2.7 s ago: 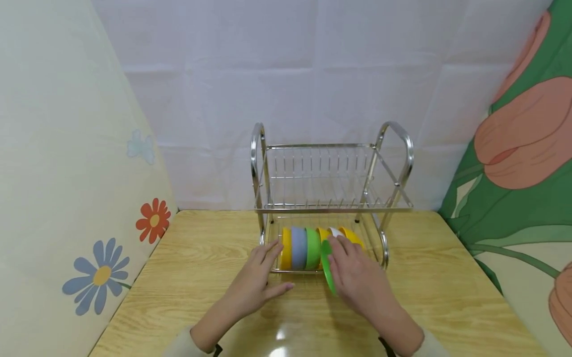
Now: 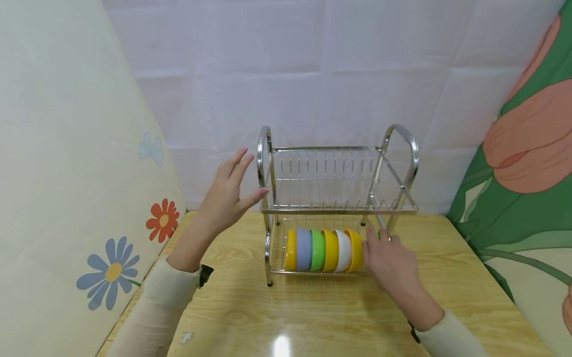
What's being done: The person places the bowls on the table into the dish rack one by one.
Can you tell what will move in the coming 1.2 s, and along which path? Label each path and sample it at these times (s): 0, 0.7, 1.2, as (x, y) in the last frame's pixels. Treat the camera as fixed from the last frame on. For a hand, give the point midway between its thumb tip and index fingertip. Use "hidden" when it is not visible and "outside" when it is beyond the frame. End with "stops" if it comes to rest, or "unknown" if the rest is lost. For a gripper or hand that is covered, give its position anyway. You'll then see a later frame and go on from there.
left hand: (261, 173) (269, 156) (278, 146)
right hand: (372, 241) (363, 236) (361, 235)

